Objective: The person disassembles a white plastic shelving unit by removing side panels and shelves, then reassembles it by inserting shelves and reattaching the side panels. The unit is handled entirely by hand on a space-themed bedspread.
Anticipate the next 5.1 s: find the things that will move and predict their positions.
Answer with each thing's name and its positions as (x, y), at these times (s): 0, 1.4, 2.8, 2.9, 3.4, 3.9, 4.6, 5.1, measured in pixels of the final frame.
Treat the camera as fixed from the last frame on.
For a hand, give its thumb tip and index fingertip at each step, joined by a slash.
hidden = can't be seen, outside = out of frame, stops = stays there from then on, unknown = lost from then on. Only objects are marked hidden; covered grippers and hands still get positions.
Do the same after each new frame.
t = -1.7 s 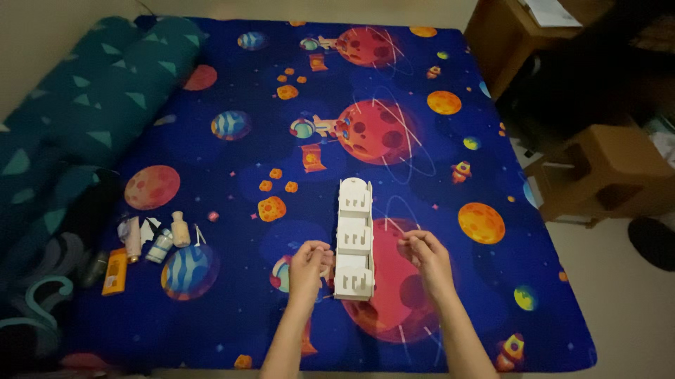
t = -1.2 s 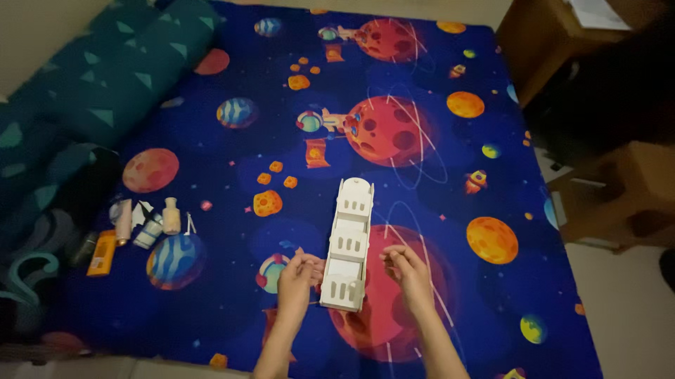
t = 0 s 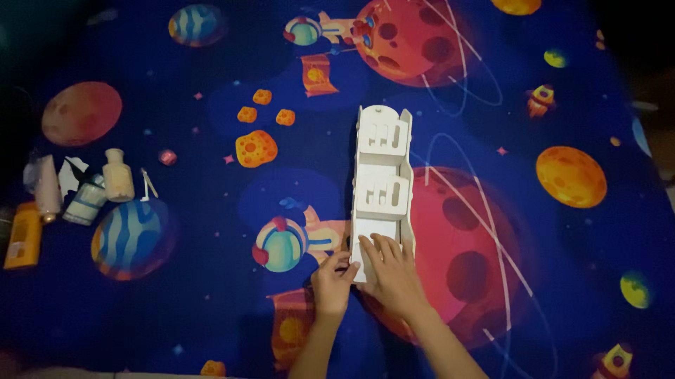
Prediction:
left hand: (357, 263)/(347, 254) (352, 255)/(347, 243) (353, 256)/(349, 242) (354, 256)/(348, 242) (354, 257)/(347, 242) (352, 254)/(348, 240) (374, 266)/(361, 232) (399, 277)/(409, 227)
right hand: (359, 287)/(365, 237) (359, 279)/(359, 232) (363, 248)/(356, 237) (363, 248)/(357, 238) (363, 249)/(364, 235) (362, 248)/(363, 237) (396, 242)/(401, 225) (408, 254)/(414, 251)

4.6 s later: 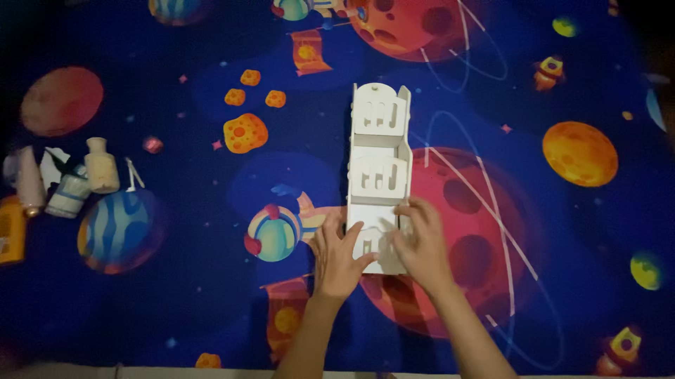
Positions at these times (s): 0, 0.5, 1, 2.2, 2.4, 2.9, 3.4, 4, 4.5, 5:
white slotted plastic panel: (379, 245) (380, 243) (378, 243) (278, 212) (246, 194) (239, 198) (229, 192) stops
left hand: (374, 259)/(359, 224) (400, 269)/(409, 218) (400, 272)/(408, 219) (256, 222)/(243, 220) (237, 216)/(229, 206) (227, 211)/(216, 207) (229, 196)/(209, 189) (346, 185)/(340, 177) stops
right hand: (395, 234)/(401, 216) (410, 245)/(415, 243) (410, 243)/(414, 246) (300, 205)/(296, 199) (265, 188)/(262, 181) (266, 199)/(272, 192) (270, 174)/(273, 170) (357, 199)/(353, 157) (354, 201)/(347, 161) (356, 201)/(347, 162)

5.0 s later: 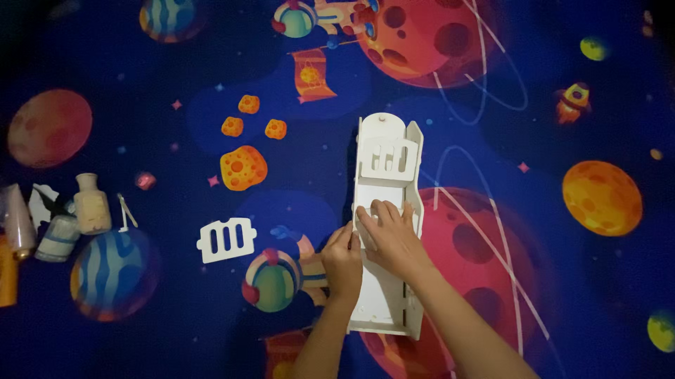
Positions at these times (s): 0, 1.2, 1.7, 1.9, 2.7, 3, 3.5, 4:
white slotted plastic panel: (385, 227) (384, 227) (387, 230) (390, 231) (382, 227) (380, 226) (380, 212) (305, 219)
left hand: (354, 232)/(351, 222) (353, 233)/(350, 221) (355, 233)/(346, 209) (406, 260)/(394, 206) (385, 253)/(409, 206) (378, 247)/(408, 209) (384, 241)/(401, 183) (303, 234)/(261, 193)
right hand: (370, 252)/(360, 210) (370, 250)/(363, 207) (394, 234)/(410, 190) (426, 219)/(434, 209) (413, 230)/(417, 229) (412, 231)/(416, 231) (418, 229)/(424, 222) (328, 206)/(325, 199)

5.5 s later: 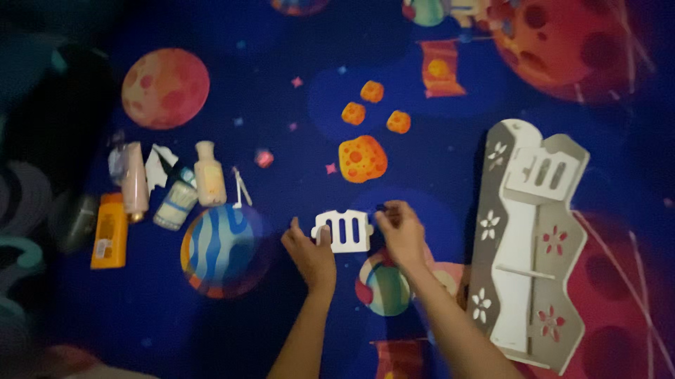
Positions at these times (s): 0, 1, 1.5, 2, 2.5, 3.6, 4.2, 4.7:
white slotted plastic panel: (544, 172) (536, 173) (535, 170) (534, 168) (540, 171) (528, 170) (524, 151) (475, 182)
left hand: (323, 226)/(294, 217) (484, 184)/(479, 163) (487, 182)/(485, 163) (485, 183)/(484, 158) (545, 208)/(572, 154) (527, 197)/(563, 148) (525, 181)/(560, 125) (493, 208)/(480, 155)
right hand: (378, 213)/(386, 206) (505, 197)/(516, 145) (509, 194)/(510, 147) (507, 193)/(520, 139) (558, 179)/(564, 177) (552, 179)/(553, 180) (557, 180)/(561, 180) (505, 175)/(506, 159)

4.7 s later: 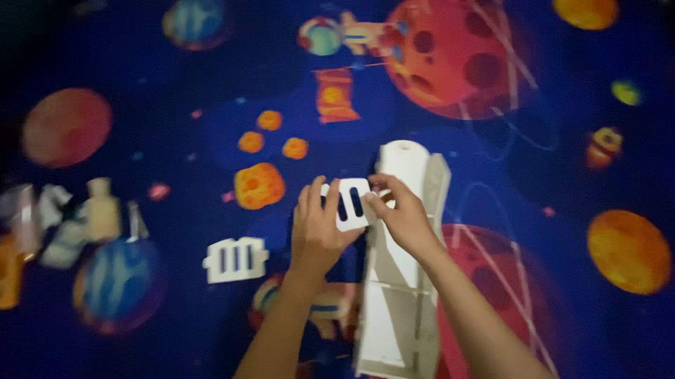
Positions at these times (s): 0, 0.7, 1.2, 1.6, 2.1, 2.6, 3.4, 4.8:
white slotted plastic panel: (345, 204) (258, 254) (257, 255) (258, 253) (248, 257) stops
white plastic shelving unit: (403, 263) (403, 263) (403, 263) (403, 263) (403, 263) (420, 254) (415, 255) (411, 251)
left hand: (362, 229)/(335, 180) (231, 270)/(222, 256) (226, 267)/(218, 253) (230, 265)/(223, 249) (269, 229)/(252, 212) (383, 206)/(369, 197) (391, 205)/(390, 202) (385, 204)/(377, 204)
right hand: (369, 196)/(373, 180) (275, 247)/(279, 237) (277, 250)/(284, 247) (276, 253)/(286, 247) (357, 205)/(359, 200) (414, 214)/(412, 194) (402, 210)/(400, 204) (401, 207)/(398, 201)

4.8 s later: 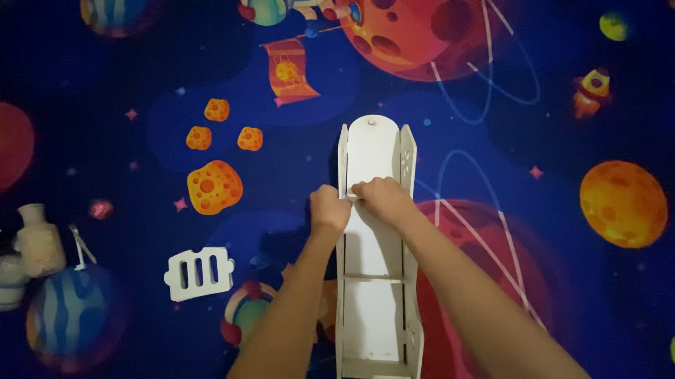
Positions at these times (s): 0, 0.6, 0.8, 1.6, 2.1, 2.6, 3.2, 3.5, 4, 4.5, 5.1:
white plastic shelving unit: (378, 248) (382, 242) (380, 239) (379, 234) (383, 238) (384, 252) (382, 252) (383, 259) (385, 256) (387, 260) (387, 264)
left hand: (346, 199)/(338, 200) (358, 141)/(335, 153) (350, 112)/(357, 128) (350, 134)/(355, 141) (321, 123)/(324, 125) (357, 226)/(344, 201) (352, 217)/(346, 205) (342, 254)/(308, 227) (354, 307)/(347, 273) (361, 312)/(337, 272) outside/(350, 361)
right hand: (363, 201)/(360, 195) (366, 153)/(359, 141) (364, 141)/(348, 119) (352, 158)/(346, 131) (351, 143)/(347, 106) (358, 219)/(352, 200) (361, 210)/(349, 199) (375, 250)/(366, 217) (356, 293)/(350, 281) (368, 308)/(350, 282) outside

